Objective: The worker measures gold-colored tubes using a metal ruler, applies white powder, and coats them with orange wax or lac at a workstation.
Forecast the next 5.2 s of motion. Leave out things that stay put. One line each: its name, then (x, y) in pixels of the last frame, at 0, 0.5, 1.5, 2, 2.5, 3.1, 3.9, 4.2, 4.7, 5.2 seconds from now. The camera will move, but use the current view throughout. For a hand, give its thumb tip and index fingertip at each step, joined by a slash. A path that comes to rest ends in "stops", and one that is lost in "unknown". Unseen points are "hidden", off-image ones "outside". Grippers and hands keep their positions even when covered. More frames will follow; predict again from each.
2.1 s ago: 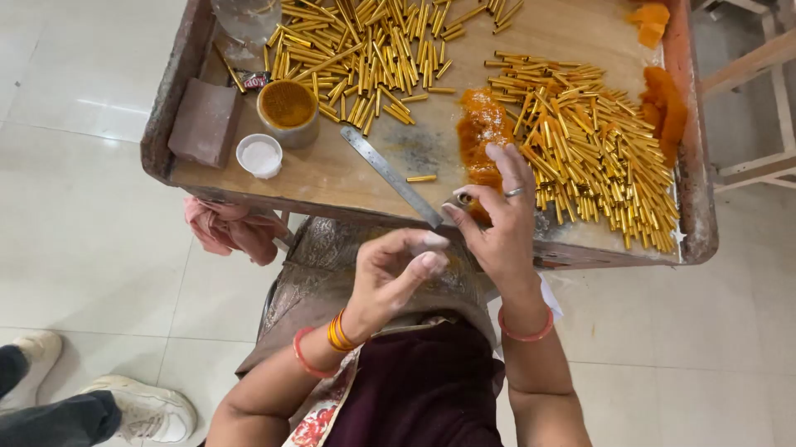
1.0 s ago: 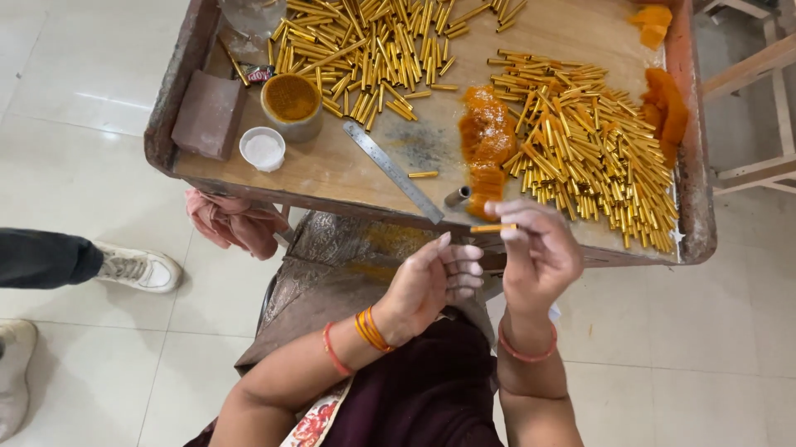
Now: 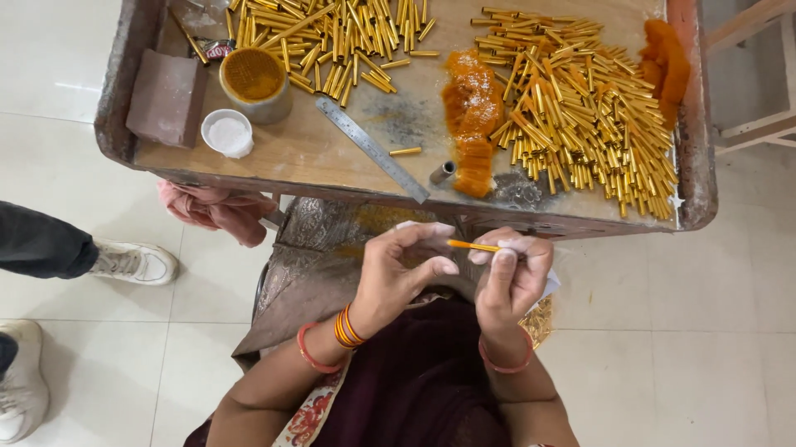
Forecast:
gold metal tube: (481, 247) (447, 252) (448, 226) (452, 214) (452, 212) hidden hidden hidden hidden hidden
gold metal tube: (405, 151) (405, 151) (405, 151) (405, 151) (405, 151) (450, 139) (488, 239) (466, 198) (448, 227) (433, 224)
small orange bristle tuft: hidden hidden hidden hidden hidden hidden hidden (478, 222) (458, 250) (484, 244)
left hand: (453, 262)/(449, 234) (431, 248)/(431, 229) (417, 222)/(405, 181) (419, 219)/(402, 183) (421, 219)/(405, 179) (433, 147)/(432, 135) (468, 250)/(477, 203) (447, 239)/(450, 207) (440, 235)/(444, 236) (432, 231)/(435, 219)
right hand: (515, 255)/(517, 246) (450, 259)/(454, 240) (449, 235)/(449, 220) (452, 222)/(454, 207) (452, 222)/(454, 211) (507, 170)/(512, 159) (503, 171)/(509, 163) (488, 232)/(494, 227) (448, 276)/(464, 235) (483, 242)/(483, 236)

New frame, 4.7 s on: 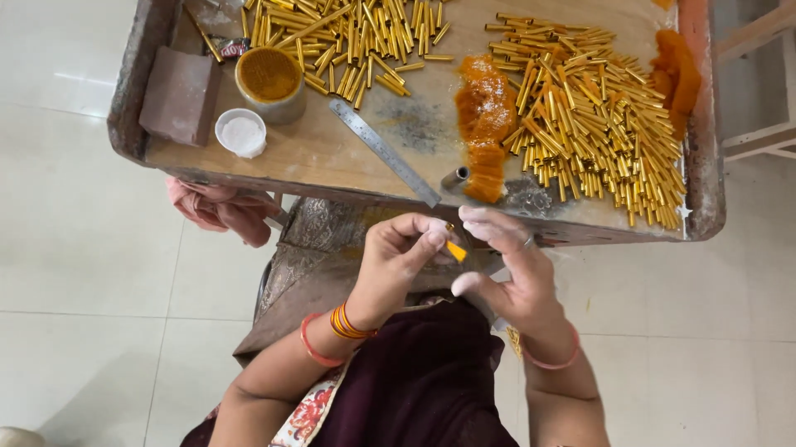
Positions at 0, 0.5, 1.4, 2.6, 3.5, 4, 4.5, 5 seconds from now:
gold metal tube: (448, 227) (434, 225) (442, 235) (468, 265) (475, 234) (478, 200) (481, 162) hidden
small hollow steel cylinder: (454, 178) (454, 178) (454, 178) (454, 178) (454, 178) (454, 178) (454, 178) (469, 168)
small orange bristle tuft: (456, 251) (482, 245) hidden (443, 266) hidden hidden hidden hidden
left hand: (439, 236)/(442, 237) (430, 232)/(434, 220) (439, 239)/(439, 229) (480, 254)/(496, 246) (459, 249)/(451, 231) (384, 197)/(379, 181) (385, 192)/(386, 180) (388, 76)/(388, 71)
right hand: (446, 277)/(463, 236) (481, 244)/(482, 237) (458, 241)/(464, 222) (466, 261)/(471, 258) (491, 232)/(493, 228) (468, 191)/(481, 186) (474, 168)/(492, 153) (453, 171)/(472, 153)

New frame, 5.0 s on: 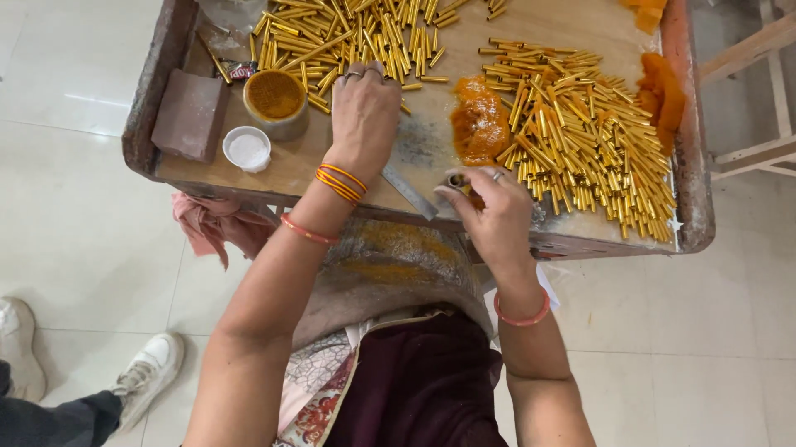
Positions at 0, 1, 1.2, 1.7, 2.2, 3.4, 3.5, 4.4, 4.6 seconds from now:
gold metal tube: hidden hidden hidden (439, 268) (479, 265) (440, 257) (438, 246) (437, 227) (436, 226)
small orange bristle tuft: hidden hidden hidden (415, 271) hidden (424, 245) (422, 236) (423, 215) (426, 216)
left hand: (382, 101)/(382, 97) (417, 248)/(438, 258) (417, 264)/(445, 274) (469, 267)/(478, 245) (461, 273)/(454, 264) (383, 219)/(389, 205) (391, 228)/(393, 204) (412, 232)/(387, 199) (411, 237)/(414, 203)
right hand: (443, 187)/(460, 170) (434, 195)/(451, 179) (436, 199)/(452, 168) (441, 262)/(444, 260) (486, 267)/(488, 257) (438, 264)/(441, 246) (438, 253)/(441, 237) (438, 237)/(438, 223) (438, 236)/(440, 223)

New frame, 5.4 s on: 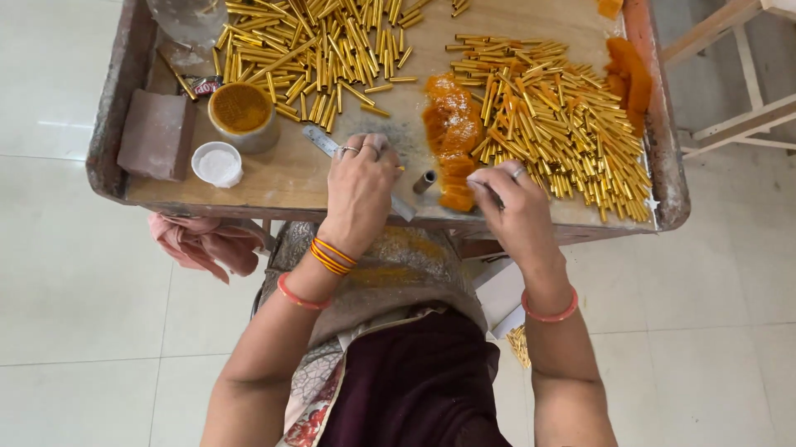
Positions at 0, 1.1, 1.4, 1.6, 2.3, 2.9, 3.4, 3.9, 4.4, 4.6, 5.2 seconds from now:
gold metal tube: (400, 168) (439, 249) (413, 207) (429, 229) (408, 245) (417, 255) (421, 234) (445, 247) (444, 246) (445, 229) (455, 211)
small orange bristle tuft: hidden hidden (441, 227) (444, 233) (452, 254) (441, 255) hidden hidden hidden (430, 233) (442, 218)
left hand: (395, 167)/(390, 156) (424, 267)/(438, 254) (421, 246)/(422, 215) (424, 246)/(426, 240) (406, 249)/(404, 234) (413, 255)/(412, 247) (409, 255)/(396, 229) (439, 263)/(430, 253) (429, 258)/(422, 249) (416, 252)/(414, 238) (432, 264)/(429, 256)
right hand: (474, 183)/(480, 174) (464, 186)/(470, 180) (453, 232)/(457, 225) (441, 261)/(444, 257) (445, 252)/(449, 247) (432, 253)/(438, 247) (424, 235)/(430, 222) (454, 244)/(453, 240) (457, 242)/(457, 237) (456, 227)/(459, 223) (466, 206)/(466, 202)

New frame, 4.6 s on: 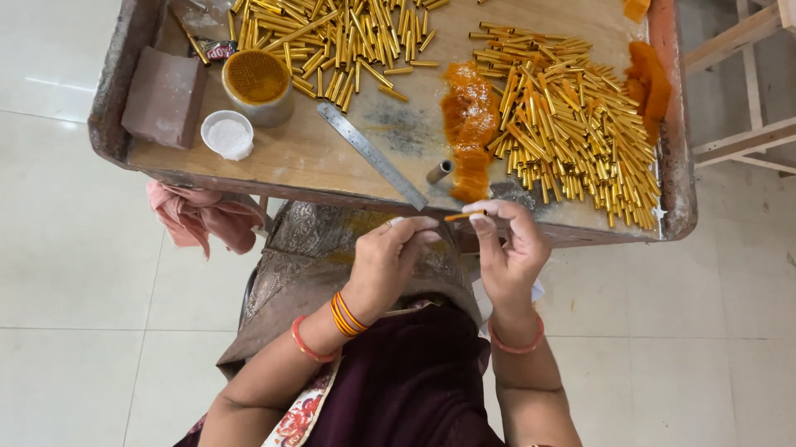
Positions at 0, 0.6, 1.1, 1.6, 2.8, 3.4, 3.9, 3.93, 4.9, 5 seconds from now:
gold metal tube: (469, 215) (479, 198) (451, 163) hidden hidden (473, 249) (482, 251) (485, 251) (442, 262) (439, 255)
small hollow steel cylinder: (439, 171) (439, 171) (444, 171) (456, 166) (444, 174) stops
small orange bristle tuft: (450, 219) (462, 204) hidden hidden hidden (447, 254) (460, 252) (458, 251) (432, 247) (429, 247)
left hand: (432, 237)/(432, 223) (446, 250)/(444, 242) (410, 194)/(410, 169) (404, 89)/(409, 79) (423, 247)/(450, 260) (457, 249)/(463, 222) (454, 260)/(451, 252) (453, 262)/(447, 243) (428, 245)/(427, 245) (419, 237)/(418, 233)
right hand: (478, 215)/(480, 210) (489, 195)/(488, 190) (452, 165)/(472, 148) (442, 177)/(458, 160) (438, 187)/(459, 157) (479, 250)/(478, 240) (495, 252)/(496, 244) (500, 253)/(500, 244) (438, 273)/(438, 251) (438, 266)/(438, 247)

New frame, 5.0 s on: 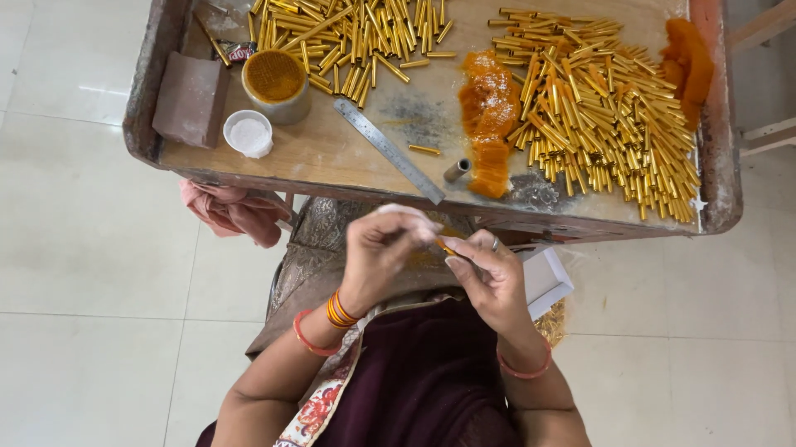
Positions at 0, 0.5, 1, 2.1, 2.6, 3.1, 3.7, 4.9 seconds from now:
gold metal tube: (450, 252) (451, 221) (446, 209) hidden hidden hidden hidden hidden
gold metal tube: (424, 149) (424, 149) (424, 149) (447, 140) (490, 233) (485, 249) (459, 196) (451, 234)
small orange bristle tuft: (440, 243) (436, 209) (432, 196) hidden hidden hidden hidden hidden
small orange bristle tuft: hidden hidden hidden hidden hidden hidden (475, 215) (485, 234)
left hand: (429, 233)/(428, 230) (417, 218)/(404, 178) (420, 213)/(396, 175) (439, 144)/(433, 139) (478, 240)/(487, 195) (473, 259)/(487, 219) (458, 231)/(467, 199) (446, 238)/(443, 226)
right hand: (450, 263)/(449, 243) (452, 229)/(453, 213) (448, 219)/(449, 204) (508, 171)/(512, 159) (498, 170)/(501, 162) (498, 169)/(504, 164) (489, 226)/(490, 220) (486, 232)/(486, 227)

